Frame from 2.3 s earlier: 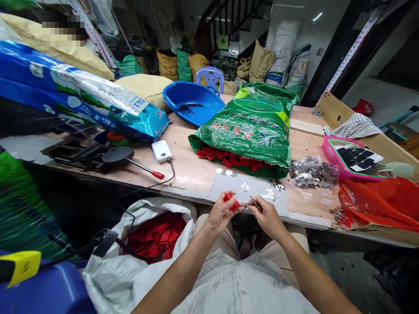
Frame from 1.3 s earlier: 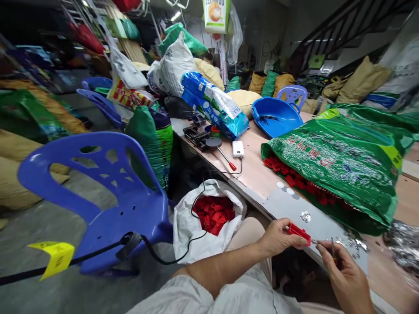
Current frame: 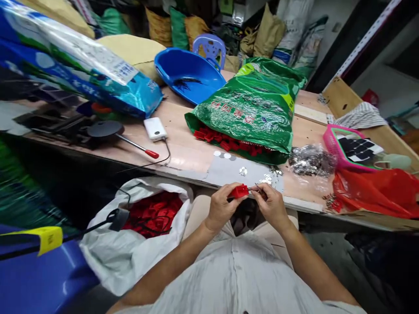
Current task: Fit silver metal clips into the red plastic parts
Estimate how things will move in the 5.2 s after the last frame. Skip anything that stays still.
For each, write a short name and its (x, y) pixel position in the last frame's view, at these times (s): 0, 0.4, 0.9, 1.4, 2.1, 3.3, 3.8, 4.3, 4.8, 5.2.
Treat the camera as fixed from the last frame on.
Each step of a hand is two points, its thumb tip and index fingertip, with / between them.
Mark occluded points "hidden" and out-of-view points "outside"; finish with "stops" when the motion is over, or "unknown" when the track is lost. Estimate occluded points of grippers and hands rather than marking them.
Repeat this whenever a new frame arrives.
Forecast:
red plastic part: (239, 192) (241, 192) (244, 194) (246, 201) (237, 196) (228, 186) (237, 185) (242, 189) (240, 187) (237, 180)
small yellow-handled screwdriver: (259, 192) (258, 193) (267, 189) (261, 192) (254, 192) (252, 168) (252, 186) (255, 192) stops
left hand: (245, 196)/(242, 186) (247, 196)/(247, 188) (249, 199)/(247, 191) (250, 204)/(252, 198) (241, 203)/(238, 193) (231, 188)/(227, 179) (239, 188)/(237, 174) (244, 193)/(244, 180) (243, 191)/(240, 179) (242, 187)/(243, 177)
right hand: (253, 190)/(251, 191) (251, 193)/(249, 194) (257, 191)/(253, 190) (250, 198)/(256, 197) (246, 197)/(247, 191) (246, 171)/(246, 170) (246, 188)/(243, 190) (246, 199)/(247, 199) (249, 196)/(249, 189) (254, 191)/(248, 186)

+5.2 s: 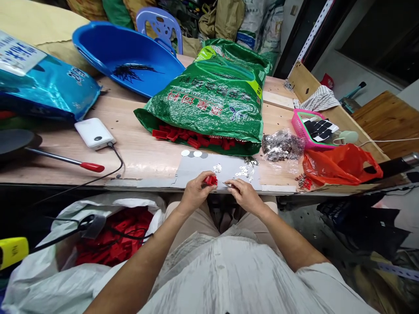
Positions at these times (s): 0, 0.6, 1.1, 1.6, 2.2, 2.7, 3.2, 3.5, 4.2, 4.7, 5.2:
red plastic part: (211, 181) (212, 181) (212, 181) (212, 181) (207, 183) (206, 189) (206, 190) (208, 191) (148, 206) hidden hidden
small yellow-handled screwdriver: (231, 186) (224, 184) (221, 184) (221, 184) (223, 183) hidden hidden hidden hidden hidden hidden
left hand: (217, 187)/(216, 176) (216, 186)/(219, 176) (216, 186)/(218, 177) (217, 186)/(217, 177) (215, 186)/(211, 179) (202, 182)/(205, 183) (202, 183)/(205, 185) (202, 183)/(204, 186) (156, 202)/(152, 204) (151, 207)/(143, 203) (193, 189)/(188, 181)
right hand: (230, 189)/(224, 185) (225, 186)/(221, 185) (223, 186)/(221, 186) (223, 186)/(220, 186) (222, 185)/(219, 182) (214, 194)/(208, 181) (215, 194)/(207, 184) (215, 192)/(209, 184) (229, 170)/(227, 163) (223, 148)/(229, 150) (229, 155)/(231, 156)

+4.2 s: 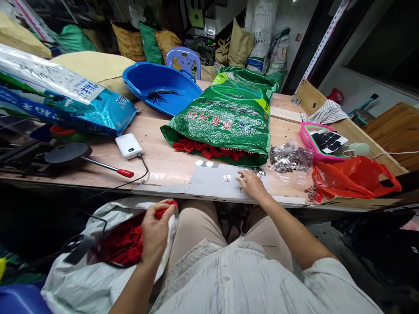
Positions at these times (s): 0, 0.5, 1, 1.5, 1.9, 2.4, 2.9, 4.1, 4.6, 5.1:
red plastic part: hidden hidden (234, 161) (220, 199) (222, 205) (223, 201) (226, 202) (224, 204) stops
small yellow-handled screwdriver: hidden hidden hidden (238, 197) (256, 181) (250, 179) (246, 185) (238, 202) stops
left hand: (173, 205)/(170, 207) (169, 210)/(162, 206) (205, 195)/(201, 187) (222, 196)/(221, 190) (223, 200)/(222, 192) (222, 202)/(224, 191) (226, 207)/(221, 197) (230, 210)/(227, 202) stops
right hand: (238, 179)/(236, 173) (233, 159)/(238, 161) (238, 165)/(240, 167) (235, 202)/(237, 206) (255, 183)/(253, 183) (248, 180)/(246, 179) (236, 190)/(237, 191) (235, 201)/(232, 204) stops

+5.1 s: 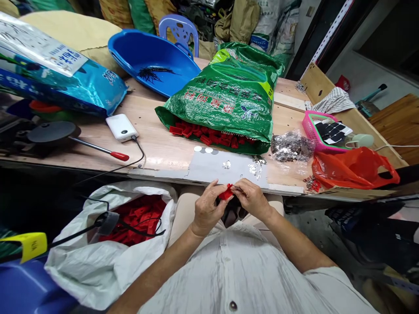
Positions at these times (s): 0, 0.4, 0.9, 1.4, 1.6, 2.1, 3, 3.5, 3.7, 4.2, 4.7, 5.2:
red plastic part: (226, 193) (225, 192) (225, 193) (226, 192) (225, 192) (226, 192) (226, 196) (224, 199) (216, 191) (210, 183) (214, 180) (218, 183)
small yellow-handled screwdriver: (238, 191) (238, 191) (246, 184) (242, 184) (241, 186) (239, 185) (239, 186) (237, 189) (235, 181) (230, 165) (232, 174) (232, 184)
left hand: (230, 196)/(229, 189) (229, 196)/(228, 188) (229, 197)/(227, 189) (230, 196)/(228, 189) (230, 196)/(228, 189) (228, 196)/(229, 189) (230, 199)/(228, 193) (225, 205)/(219, 194) (218, 196)/(211, 186) (213, 188)/(207, 176) (214, 181)/(212, 169) (220, 186)/(218, 172)
right hand: (234, 190)/(232, 194) (236, 191)/(232, 193) (237, 187)/(234, 188) (234, 189)/(236, 191) (234, 190)/(235, 193) (233, 190)/(234, 193) (230, 195)/(235, 188) (231, 200)/(231, 192) (225, 186)/(226, 182) (228, 166)/(228, 166) (227, 180)/(224, 179) (225, 191)/(225, 190)

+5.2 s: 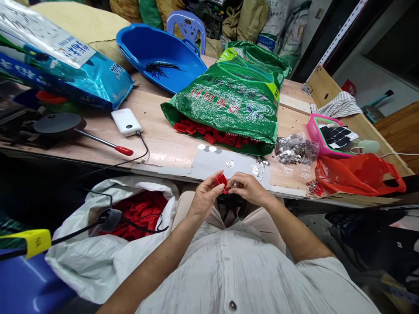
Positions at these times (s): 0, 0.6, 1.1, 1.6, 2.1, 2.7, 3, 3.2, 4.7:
red plastic part: (222, 182) (226, 183) (219, 177) (219, 176) (219, 177) (219, 176) (211, 180) (213, 185) hidden
small yellow-handled screwdriver: (236, 184) (239, 181) (233, 180) (228, 181) (227, 181) (227, 180) (232, 183) (227, 186) hidden
left hand: (224, 185)/(222, 172) (230, 189)/(226, 176) (224, 182)/(225, 171) (224, 182)/(226, 172) (223, 182)/(225, 173) (224, 183)/(225, 174) (219, 182)/(215, 174) (211, 179)/(210, 184) (159, 194)/(151, 189)
right hand: (228, 191)/(228, 190) (230, 187)/(233, 183) (231, 182)/(227, 180) (231, 183)/(226, 182) (231, 183)/(227, 182) (229, 182)/(226, 182) (230, 188)/(224, 179) (224, 191)/(217, 177) (238, 149)/(240, 147)

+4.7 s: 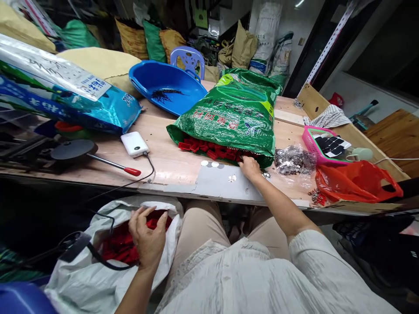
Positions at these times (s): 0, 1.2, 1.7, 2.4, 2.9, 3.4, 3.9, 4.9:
red plastic part: hidden (232, 201) (230, 205) (231, 208) (234, 210) (233, 211) (233, 212) (221, 197)
small yellow-handled screwdriver: hidden (259, 182) (256, 177) (245, 197) (242, 201) (242, 201) (244, 196) (239, 181)
left hand: (166, 212)/(159, 207) (227, 200)/(230, 191) (227, 201)/(234, 194) (229, 203)/(233, 196) (231, 205)/(236, 199) (230, 205)/(235, 198) (232, 206)/(235, 197) (224, 200)/(221, 193)
right hand: (239, 162)/(241, 161) (257, 178)/(255, 179) (253, 178)/(251, 177) (238, 200)/(237, 201) (239, 203)/(234, 204) (238, 205)/(233, 206) (238, 205)/(240, 204) (236, 184)/(234, 183)

